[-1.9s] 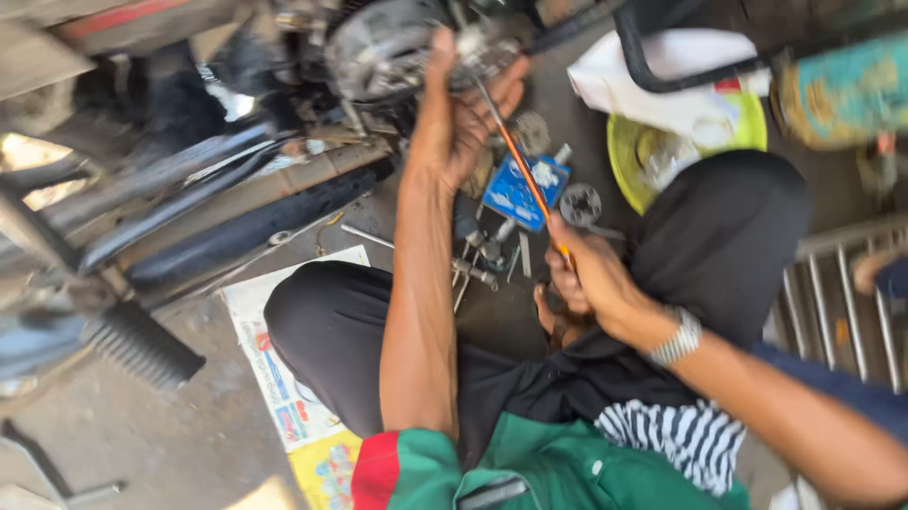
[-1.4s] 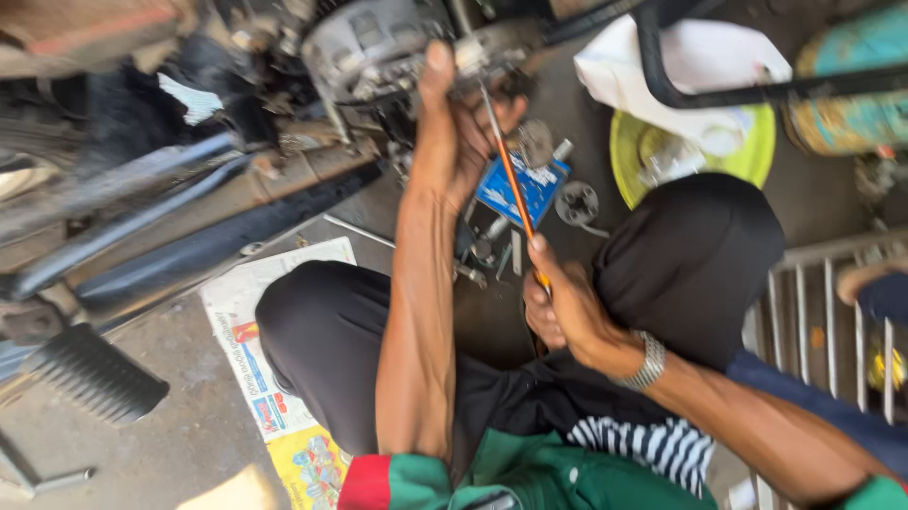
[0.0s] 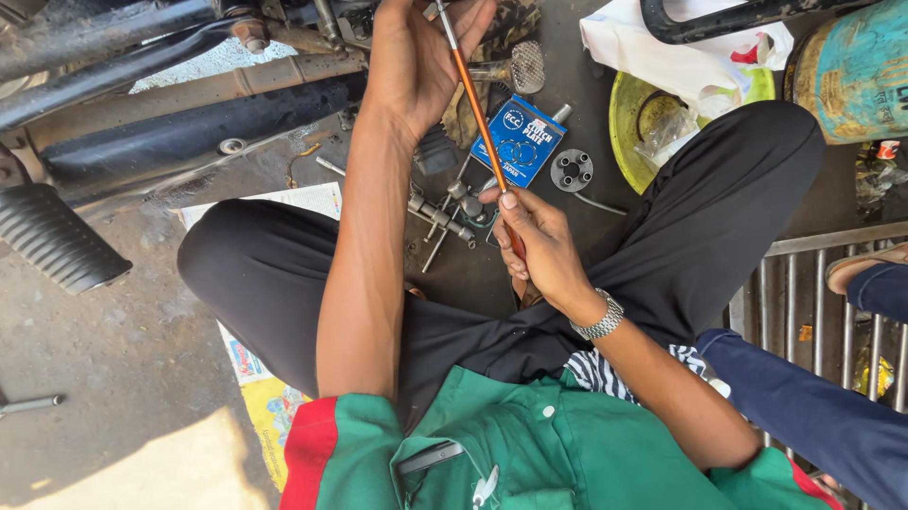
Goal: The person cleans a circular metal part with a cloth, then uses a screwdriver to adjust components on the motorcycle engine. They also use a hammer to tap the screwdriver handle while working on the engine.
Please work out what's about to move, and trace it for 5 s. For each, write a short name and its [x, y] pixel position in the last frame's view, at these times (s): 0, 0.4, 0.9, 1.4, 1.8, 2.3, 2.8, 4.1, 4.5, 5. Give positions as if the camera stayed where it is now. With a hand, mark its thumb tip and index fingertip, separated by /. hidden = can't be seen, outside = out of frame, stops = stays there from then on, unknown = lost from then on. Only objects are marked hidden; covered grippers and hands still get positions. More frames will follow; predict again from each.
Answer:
orange and steel screwdriver shaft: [472, 96] [474, 99] [473, 102] [476, 103] [476, 101] [468, 103] [482, 132] [479, 122] [486, 136] [490, 127]
orange screwdriver handle: [516, 238] [516, 242] [517, 246] [514, 242] [520, 241] [509, 247] [543, 315] [519, 253] [562, 236] hidden
blue clutch plate box: [518, 142] [518, 142] [518, 142] [518, 142] [518, 142] [518, 142] [518, 142] [518, 142] [518, 142] [534, 109]
left hand: outside outside outside [450, 11]/[494, 7] outside outside/[465, 11] outside/[460, 32] outside/[460, 26] outside/[457, 30] outside/[467, 11]
right hand: [508, 197]/[481, 205] [510, 196]/[477, 207] [515, 193]/[483, 193] [510, 213]/[507, 195] [529, 202]/[507, 201] [515, 202]/[486, 203] [525, 268]/[503, 271] [500, 200]/[492, 214] [530, 186]/[521, 194] [505, 163]/[502, 134]

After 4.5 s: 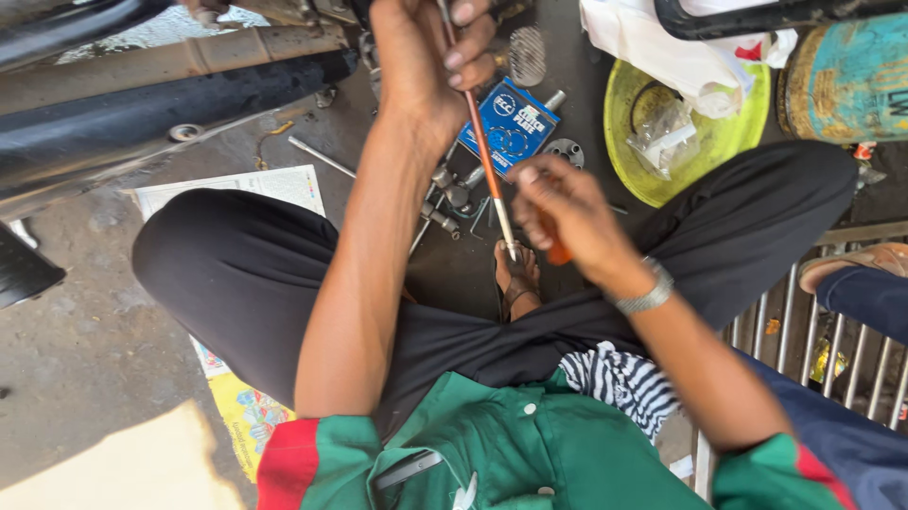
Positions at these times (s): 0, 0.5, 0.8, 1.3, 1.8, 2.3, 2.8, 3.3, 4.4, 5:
orange and steel screwdriver shaft: [478, 127] [483, 118] [485, 120] [486, 115] [488, 118] [484, 114] [487, 115] [492, 116] [499, 119] [493, 114]
orange screwdriver handle: [553, 238] hidden hidden hidden [723, 233] [723, 221] [719, 233] [714, 240] hidden [548, 272]
steel ball-peen hammer: [478, 174] [478, 174] [503, 133] [573, 182] [664, 284] [665, 281] [664, 293] [662, 300] [624, 205] [515, 161]
blue clutch plate box: [509, 129] [530, 96] [540, 38] stops
left hand: outside/[451, 5] outside outside outside outside outside outside outside outside outside
right hand: [523, 183]/[512, 190] [494, 150]/[492, 119] [486, 157]/[467, 141] [553, 197]/[539, 179] [665, 297]/[593, 276] [659, 303]/[587, 280] [655, 308]/[584, 284] [654, 310]/[586, 290] [600, 224]/[558, 206] [515, 260]/[498, 238]

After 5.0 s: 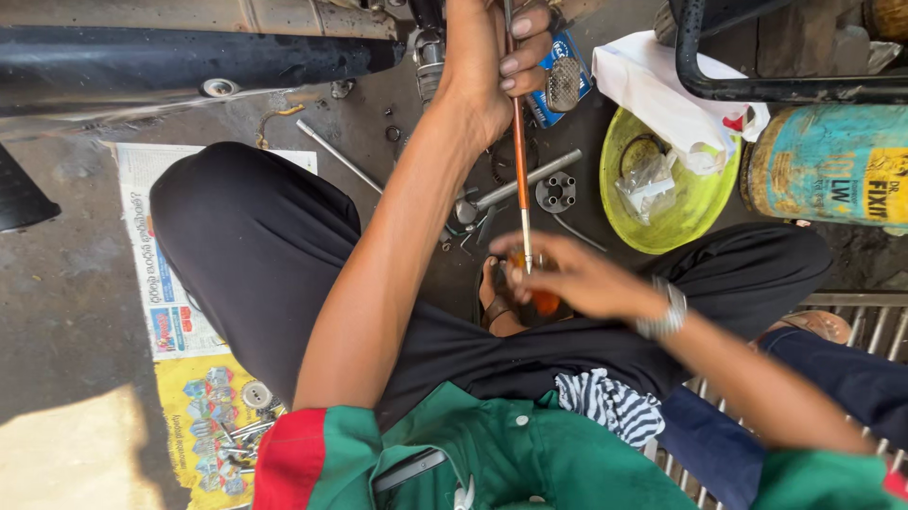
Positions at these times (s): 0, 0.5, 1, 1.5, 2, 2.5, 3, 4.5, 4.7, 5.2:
orange and steel screwdriver shaft: [518, 135] [516, 128] [518, 119] [518, 110] [517, 113] [511, 105] [512, 131] [540, 112] [548, 105] [560, 99]
orange screwdriver handle: [542, 293] [541, 309] [531, 283] [528, 273] [530, 258] [518, 270] [520, 254] [535, 261] [542, 260] [552, 253]
left hand: outside/[515, 9] outside/[513, 6] outside/[520, 9] outside/[519, 9] outside outside outside outside outside/[596, 9] [565, 6]/outside
right hand: [513, 277]/[497, 254] [532, 283]/[506, 250] [536, 233]/[542, 227] [545, 231]/[516, 224] [543, 220]/[514, 266] [527, 225]/[499, 246] [523, 223]/[500, 271] [541, 226]/[515, 222] [553, 227]/[526, 211] [560, 218]/[535, 200]

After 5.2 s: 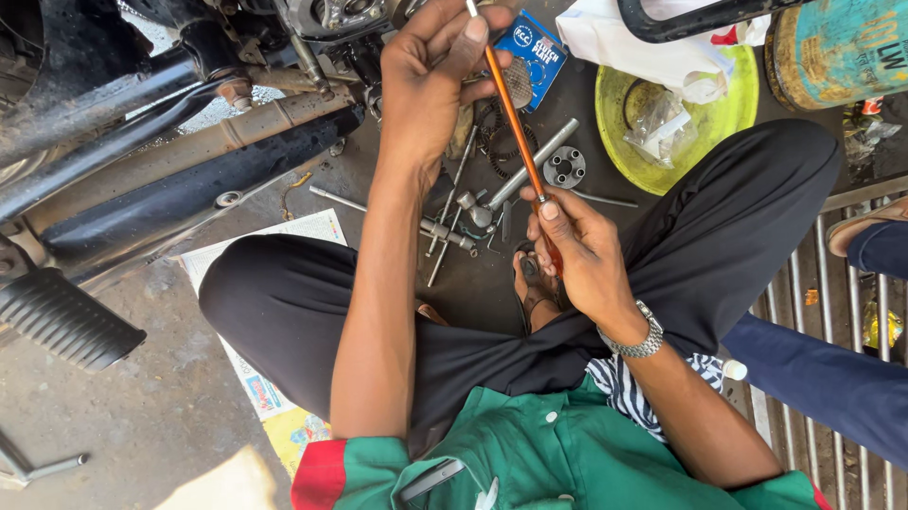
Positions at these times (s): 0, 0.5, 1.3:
orange screwdriver handle: [552, 241] [552, 245] [580, 250]
left hand: [478, 23]/outside [482, 24]/[496, 3] [512, 59]/[519, 30]
right hand: [546, 208]/[523, 196] [546, 209]/[521, 199] [576, 232]/[562, 206]

